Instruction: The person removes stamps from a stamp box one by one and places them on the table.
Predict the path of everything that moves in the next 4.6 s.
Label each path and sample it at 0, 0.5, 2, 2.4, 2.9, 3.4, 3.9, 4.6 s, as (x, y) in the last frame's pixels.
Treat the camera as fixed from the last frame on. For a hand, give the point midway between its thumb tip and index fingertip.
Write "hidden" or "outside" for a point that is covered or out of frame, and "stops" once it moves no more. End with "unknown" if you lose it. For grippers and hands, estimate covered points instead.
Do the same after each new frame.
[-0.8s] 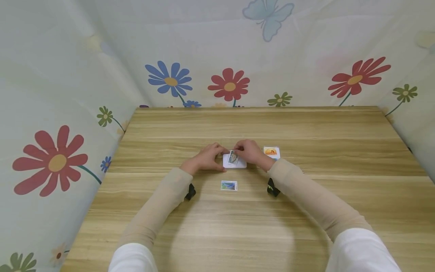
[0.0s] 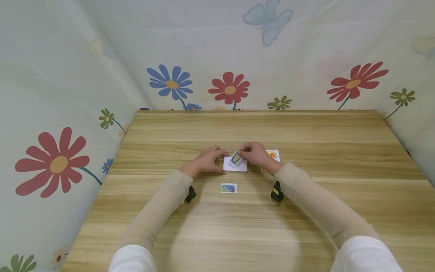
dark green stamp with pale oval picture: (236, 159) (235, 160) (247, 175) (248, 180) (249, 184) (249, 185) stops
right hand: (234, 153) (234, 157) (248, 174) (249, 180) (250, 183) (250, 182) (252, 183) (251, 176)

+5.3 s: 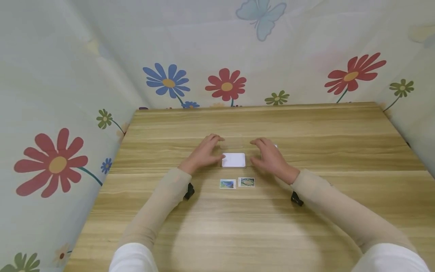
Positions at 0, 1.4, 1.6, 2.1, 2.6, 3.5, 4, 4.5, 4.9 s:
right hand: (246, 150) (238, 141) (238, 141) (235, 141) (235, 142) (236, 144) (236, 141) (237, 146) (238, 152)

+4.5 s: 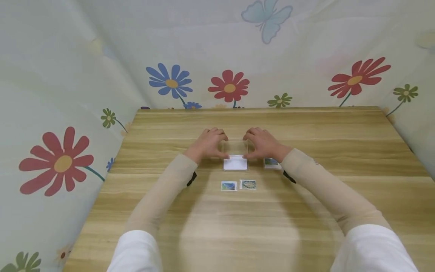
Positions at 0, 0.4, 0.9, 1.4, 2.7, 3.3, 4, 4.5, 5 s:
clear plastic box lid: (235, 149) (236, 156) (236, 160) (236, 161) (235, 162) (233, 162) (234, 161) (247, 164) (247, 164)
white-lined stamp box with orange stamp: (271, 162) (271, 162) (271, 162) (271, 162) (271, 162) (271, 162) (271, 162) (271, 162) (290, 161)
clear plastic box lid: (271, 161) (271, 161) (271, 161) (271, 161) (271, 161) (271, 161) (271, 161) (271, 161) (287, 158)
left hand: (224, 149) (225, 155) (225, 160) (224, 162) (224, 165) (222, 163) (224, 159) (238, 146) (255, 142)
right hand: (239, 148) (240, 154) (240, 159) (239, 161) (238, 163) (237, 163) (238, 158) (260, 149) (271, 157)

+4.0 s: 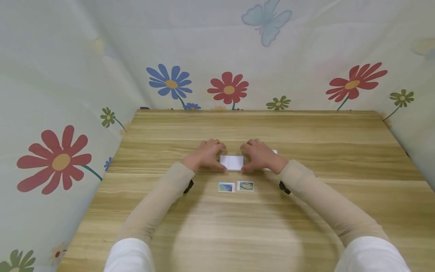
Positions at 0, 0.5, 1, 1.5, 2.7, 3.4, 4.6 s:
white-lined stamp box with orange stamp: (274, 153) (274, 153) (273, 160) (272, 158) (270, 161) (271, 165) (271, 165)
clear plastic box lid: (274, 152) (274, 152) (279, 158) (278, 156) (276, 160) stops
left hand: (223, 160) (236, 147) (254, 143) (260, 149) (255, 159) (255, 166) (258, 165)
right hand: (237, 159) (258, 151) (269, 159) (266, 164) (269, 165) stops

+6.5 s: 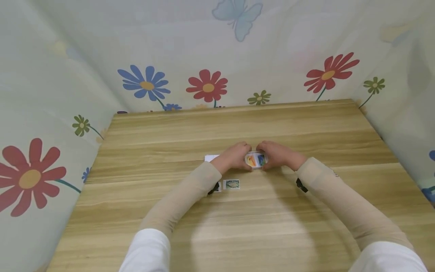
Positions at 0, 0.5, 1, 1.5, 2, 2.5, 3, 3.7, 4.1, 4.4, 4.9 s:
clear plastic box lid: (256, 159) (256, 157) (255, 150) (254, 141) stops
left hand: (247, 160) (247, 159) (245, 150) (244, 141) (245, 143) (244, 143) (241, 141) (246, 154) (246, 160) stops
right hand: (254, 159) (254, 158) (253, 150) (253, 140) (253, 142) (252, 142) (256, 140) (256, 151) (256, 156) stops

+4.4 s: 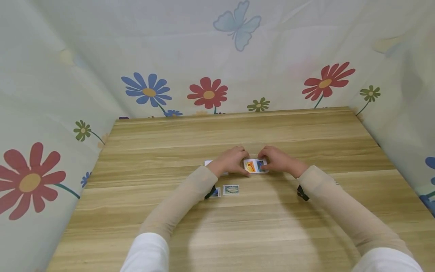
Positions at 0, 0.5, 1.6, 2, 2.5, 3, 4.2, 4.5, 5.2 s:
right hand: (254, 163) (254, 164) (254, 163) (253, 163) (253, 163) (253, 163) (255, 161) (256, 158) (262, 157)

